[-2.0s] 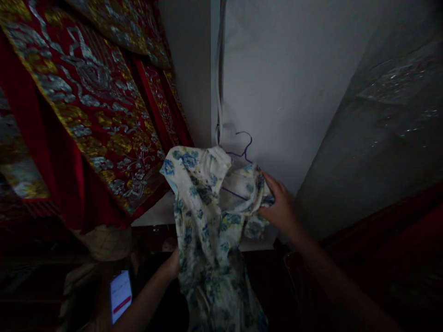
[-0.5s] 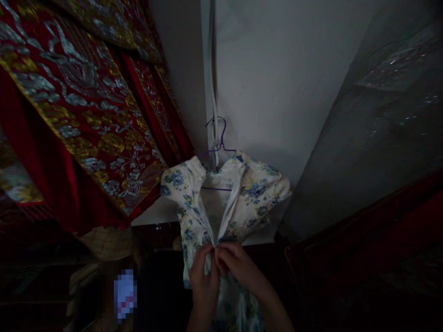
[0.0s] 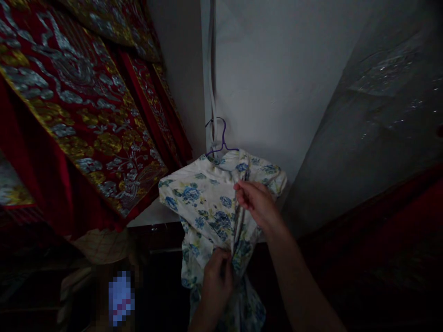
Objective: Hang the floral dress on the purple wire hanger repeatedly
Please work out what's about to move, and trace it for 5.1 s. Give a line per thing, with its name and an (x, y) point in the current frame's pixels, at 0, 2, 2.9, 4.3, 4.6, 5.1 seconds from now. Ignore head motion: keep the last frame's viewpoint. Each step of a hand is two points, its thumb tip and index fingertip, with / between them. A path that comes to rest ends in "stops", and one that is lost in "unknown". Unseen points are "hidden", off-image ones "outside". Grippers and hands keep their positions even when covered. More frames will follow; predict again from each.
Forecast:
white and blue floral dress: (216, 235) (232, 292) (216, 252) (231, 235) (229, 236) (226, 238)
left hand: (228, 259)/(235, 264) (229, 250)/(234, 250) (177, 235)/(179, 233) (175, 159)/(177, 159) unknown
right hand: (239, 179)/(237, 188) (230, 228)/(211, 238) (240, 175)/(237, 166) (288, 166)/(291, 169) unknown

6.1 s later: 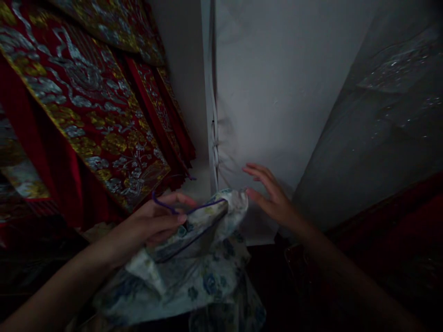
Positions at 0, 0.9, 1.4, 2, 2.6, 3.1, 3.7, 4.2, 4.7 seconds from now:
white and blue floral dress: (201, 272) (208, 257) (214, 232) (220, 229) (221, 240) (222, 240) (220, 239) (220, 238) (221, 235)
purple wire hanger: (186, 226) (186, 206) (219, 140) (204, 143) (215, 159) stops
left hand: (190, 213)/(194, 207) (178, 170)/(178, 164) (211, 211)/(214, 187) (219, 211)/(219, 215) (224, 243)/(220, 242) (225, 238)/(213, 242) (219, 163)/(203, 160) (224, 178)/(216, 173) (224, 204)/(209, 185)
right hand: (248, 191)/(242, 176) (246, 185)/(247, 195) (278, 144)/(274, 153) (262, 133)/(262, 143) (272, 234)/(276, 233) (223, 253)/(222, 258) (240, 237)/(242, 241) (225, 175)/(226, 183) (323, 156)/(320, 163)

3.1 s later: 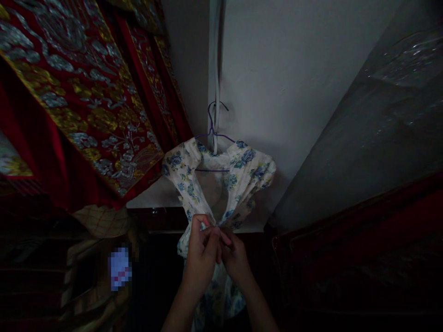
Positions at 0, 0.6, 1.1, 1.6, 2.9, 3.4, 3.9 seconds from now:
white and blue floral dress: (216, 226) (214, 225) (215, 224) (216, 222) (209, 247) (206, 261) (206, 237)
left hand: (219, 225)/(207, 228) (219, 148)/(202, 144) (223, 165)/(215, 160) (220, 192)/(206, 172) (243, 308)/(249, 272) (212, 242)/(217, 253) (170, 215)/(174, 211)
right hand: (216, 239)/(214, 243) (233, 225)/(235, 228) (224, 162)/(224, 170) (330, 148)/(326, 154) (229, 209)/(206, 217) (206, 280)/(199, 270) (229, 174)/(223, 162)

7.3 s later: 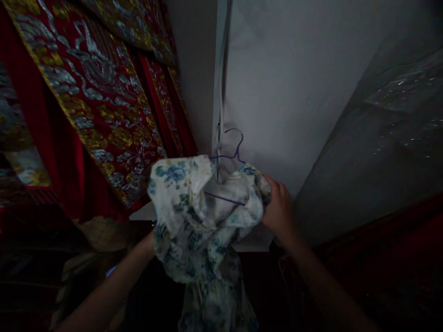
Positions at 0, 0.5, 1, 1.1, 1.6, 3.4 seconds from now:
white and blue floral dress: (209, 244) (210, 247) (210, 248) (208, 252) (210, 247) (222, 247)
purple wire hanger: (230, 175) (222, 169) stops
right hand: (255, 199)/(261, 175) (244, 200)/(250, 171) (219, 237)/(218, 248) (218, 240)/(216, 249) (219, 247)/(222, 265) (199, 253)/(205, 272)

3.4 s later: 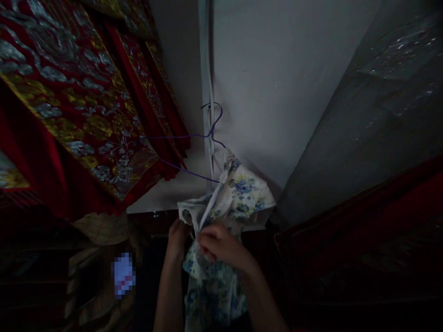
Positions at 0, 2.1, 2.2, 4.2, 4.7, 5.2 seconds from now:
white and blue floral dress: (220, 231) (208, 240) (210, 241) (232, 218) (200, 263) (210, 239)
purple wire hanger: (205, 152) (205, 152) (205, 152) (244, 121) (175, 211) (195, 163)
right hand: (197, 238)/(204, 255) (230, 172)/(231, 177) (234, 172)/(235, 177) (323, 144)/(312, 160) (235, 213)/(227, 203) (256, 135)/(251, 148)

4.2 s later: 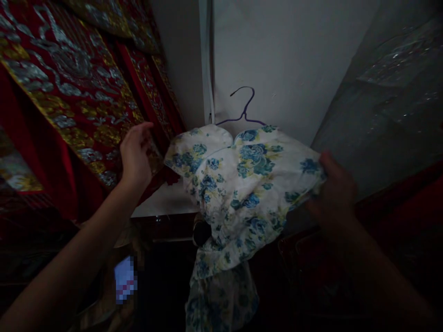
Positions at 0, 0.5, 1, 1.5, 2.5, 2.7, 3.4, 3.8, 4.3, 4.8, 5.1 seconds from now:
white and blue floral dress: (232, 221) (199, 265) (210, 243) (213, 231) (214, 233) (214, 235) (214, 231) (214, 231) (211, 224) stops
purple wire hanger: (242, 128) (177, 214) (196, 167) (214, 152) (212, 156) stops
left hand: (141, 126)/(152, 126) (190, 200)/(198, 191) (164, 170)/(159, 150) (214, 208)/(218, 194) (211, 238)/(215, 229) (210, 239)/(208, 225) (220, 235)/(220, 231) (218, 235)/(217, 231) (232, 236)/(235, 237) (208, 176)/(206, 162) (171, 149)/(174, 152)
right hand: (319, 150)/(310, 165) (235, 217)/(226, 207) (255, 141)/(251, 153) (278, 151)/(265, 156) (214, 229)/(216, 235) (216, 229)/(217, 238) (217, 231)/(223, 237) (221, 231)/(223, 243) (241, 178)/(240, 184) (219, 167)/(217, 175) (217, 180)/(216, 188)

